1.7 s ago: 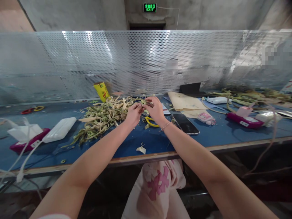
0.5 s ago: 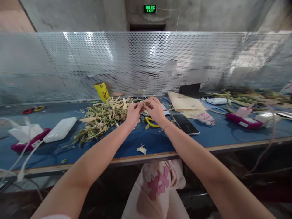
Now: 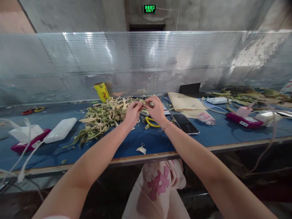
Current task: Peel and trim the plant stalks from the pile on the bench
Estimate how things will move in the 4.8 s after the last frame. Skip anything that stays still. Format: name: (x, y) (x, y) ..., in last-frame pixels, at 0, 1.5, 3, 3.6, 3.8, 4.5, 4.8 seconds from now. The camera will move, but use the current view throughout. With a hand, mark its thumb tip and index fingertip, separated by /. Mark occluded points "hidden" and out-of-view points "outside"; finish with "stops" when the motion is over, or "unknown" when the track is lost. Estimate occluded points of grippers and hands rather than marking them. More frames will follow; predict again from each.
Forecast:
left hand: (143, 102)/(141, 104) (142, 104)/(138, 108) (146, 106)/(141, 110) (148, 108)/(143, 109) stops
right hand: (145, 105)/(145, 104) (143, 107)/(142, 105) (149, 105)/(149, 106) (148, 107)/(150, 109) (148, 108)/(150, 111) stops

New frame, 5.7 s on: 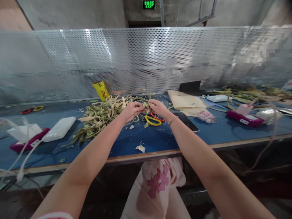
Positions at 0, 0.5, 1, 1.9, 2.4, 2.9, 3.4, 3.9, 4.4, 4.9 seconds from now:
right hand: (149, 105)/(150, 107) (148, 106)/(149, 108) (147, 106)/(149, 107) (144, 107)/(149, 107) (144, 110)/(148, 106) (143, 106)/(145, 104) (143, 106)/(145, 103) (142, 107)/(145, 104) (143, 104)/(145, 102) (146, 101)/(146, 102)

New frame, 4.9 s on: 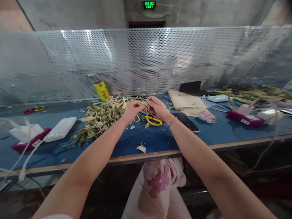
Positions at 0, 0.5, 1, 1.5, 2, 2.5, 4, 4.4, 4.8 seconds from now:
left hand: (145, 106)/(140, 109) (146, 108)/(142, 110) (146, 108)/(140, 110) (148, 112)/(144, 112) (148, 112)/(143, 113) (149, 110)/(142, 112) (148, 108)/(143, 112) (150, 106)/(144, 110) (149, 106)/(144, 110)
right hand: (147, 101)/(147, 102) (144, 104)/(147, 104) (148, 104)/(149, 105) (147, 106)/(150, 108) (146, 107)/(150, 111) (146, 106)/(149, 109) (149, 102)/(151, 105) stops

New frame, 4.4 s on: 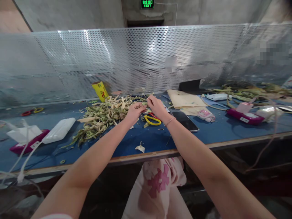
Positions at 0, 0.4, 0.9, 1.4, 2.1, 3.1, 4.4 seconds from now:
short green plant stalk: (146, 105) (145, 105) (144, 103) (140, 105) (139, 105) (141, 105) (143, 104)
left hand: (148, 106)/(142, 110) (147, 106)/(142, 110) (144, 102)/(142, 104) (139, 101)/(138, 105) unknown
right hand: (148, 100)/(150, 103) (147, 100)/(148, 104) (146, 101)/(145, 103) (142, 102)/(142, 105) (142, 107)/(139, 108) (142, 104)/(142, 107) (145, 101)/(145, 104)

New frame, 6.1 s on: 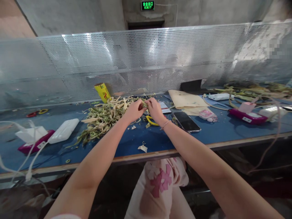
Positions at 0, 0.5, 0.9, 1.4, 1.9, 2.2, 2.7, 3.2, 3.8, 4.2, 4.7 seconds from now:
left hand: (146, 109)/(141, 109) (147, 107)/(140, 109) (146, 107)/(141, 108) (146, 107)/(140, 109) (145, 106)/(140, 108) (146, 107)/(140, 109) (142, 102)/(139, 109) (142, 102)/(140, 109) (146, 106)/(143, 105) (147, 107)/(143, 106) (148, 108)/(144, 109)

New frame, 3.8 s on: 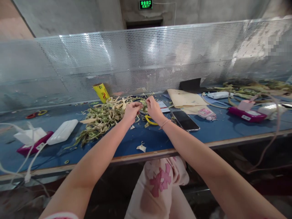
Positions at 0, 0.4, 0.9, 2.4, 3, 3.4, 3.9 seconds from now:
left hand: (144, 106)/(142, 105) (145, 107)/(142, 106) (146, 107)/(142, 108) (143, 109)/(141, 108) (139, 101)/(139, 107) (137, 100)/(136, 105) (136, 99)/(135, 103)

